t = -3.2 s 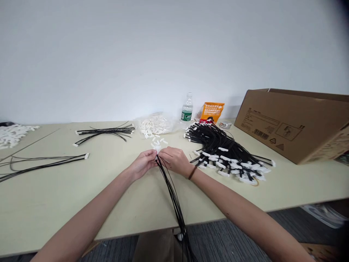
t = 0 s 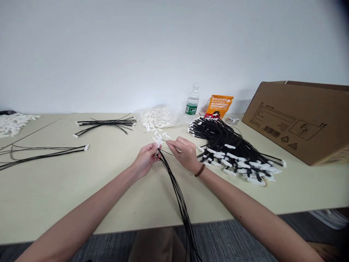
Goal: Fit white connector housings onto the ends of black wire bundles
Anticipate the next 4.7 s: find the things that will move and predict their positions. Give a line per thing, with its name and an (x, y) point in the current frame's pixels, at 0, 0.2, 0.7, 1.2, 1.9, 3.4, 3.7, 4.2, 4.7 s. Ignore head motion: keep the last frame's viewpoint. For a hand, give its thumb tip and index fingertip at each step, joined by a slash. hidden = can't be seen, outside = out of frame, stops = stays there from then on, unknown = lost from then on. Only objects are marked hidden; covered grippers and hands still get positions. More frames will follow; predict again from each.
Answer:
right hand: (169, 145)/(166, 146) (169, 145)/(166, 146) (168, 146)/(167, 147) (167, 148)/(166, 149) (167, 147)/(166, 149) (166, 147)/(164, 147) (163, 156)/(157, 157) (165, 149)/(162, 149) unknown

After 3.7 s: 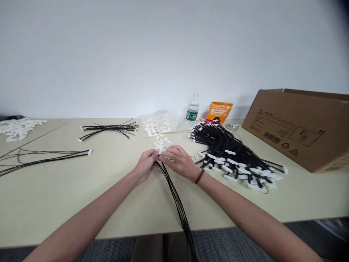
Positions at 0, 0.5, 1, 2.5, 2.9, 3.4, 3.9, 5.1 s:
right hand: (165, 160)/(158, 161) (166, 153)/(163, 153) unknown

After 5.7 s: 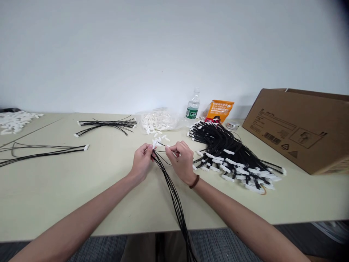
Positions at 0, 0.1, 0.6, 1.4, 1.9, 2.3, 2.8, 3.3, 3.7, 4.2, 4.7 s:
left hand: (154, 144)/(156, 149) (154, 145)/(156, 149) (154, 145)/(156, 149) (158, 148)/(159, 153) (158, 146)/(158, 152) (155, 144)/(156, 149) (158, 146)/(159, 150) (161, 148)/(161, 153) (160, 147)/(160, 152) (149, 142)/(153, 147) (153, 143)/(154, 149)
right hand: (167, 147)/(171, 156) (167, 147)/(170, 156) (166, 147)/(169, 154) (163, 149)/(166, 152) (165, 148)/(163, 144) (162, 158)/(156, 158) (165, 155)/(159, 156) (162, 158)/(158, 158) (161, 158)/(157, 157) (163, 151)/(159, 150) (162, 161)/(158, 159)

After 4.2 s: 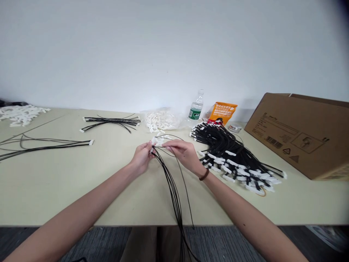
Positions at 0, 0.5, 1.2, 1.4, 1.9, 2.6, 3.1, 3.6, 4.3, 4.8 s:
left hand: (153, 140)/(156, 145) (157, 141)/(157, 147) (158, 143)/(160, 149) (159, 142)/(160, 148) (159, 141)/(161, 146) (158, 139)/(160, 143) (162, 142)/(163, 146) stops
right hand: (167, 148)/(164, 147) (167, 157)/(163, 156) (206, 120)/(200, 118) (205, 121)/(202, 120) (171, 148)/(170, 151) (172, 150)/(164, 148) (164, 148)/(162, 148) (168, 145)/(167, 146) (168, 144)/(167, 146) (167, 146)/(165, 148)

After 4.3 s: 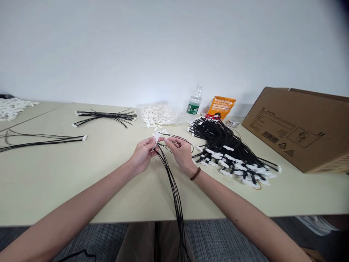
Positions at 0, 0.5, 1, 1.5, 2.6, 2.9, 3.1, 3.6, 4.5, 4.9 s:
left hand: (159, 138)/(162, 140) (159, 139)/(162, 142) (158, 139)/(160, 144) (159, 139)/(161, 146) (162, 141)/(161, 148) (162, 142)/(161, 148) stops

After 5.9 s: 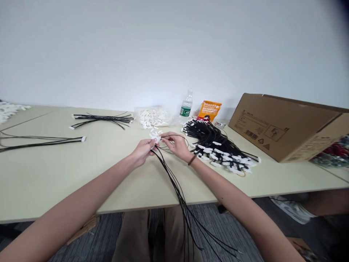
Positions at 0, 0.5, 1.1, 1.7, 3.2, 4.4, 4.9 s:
black wire bundle with white connectors: (175, 182) (169, 174) stops
left hand: (161, 139)/(159, 145) (160, 138)/(159, 144) (161, 137)/(159, 145) (161, 137)/(159, 145) (148, 130)/(149, 138) (155, 134)/(154, 141) (155, 135)/(155, 142)
right hand: (163, 140)/(161, 142) (163, 139)/(161, 141) (165, 140)/(159, 139) (166, 139)/(162, 141) (166, 144)/(158, 142) (182, 123)/(178, 125) (193, 119)/(192, 119)

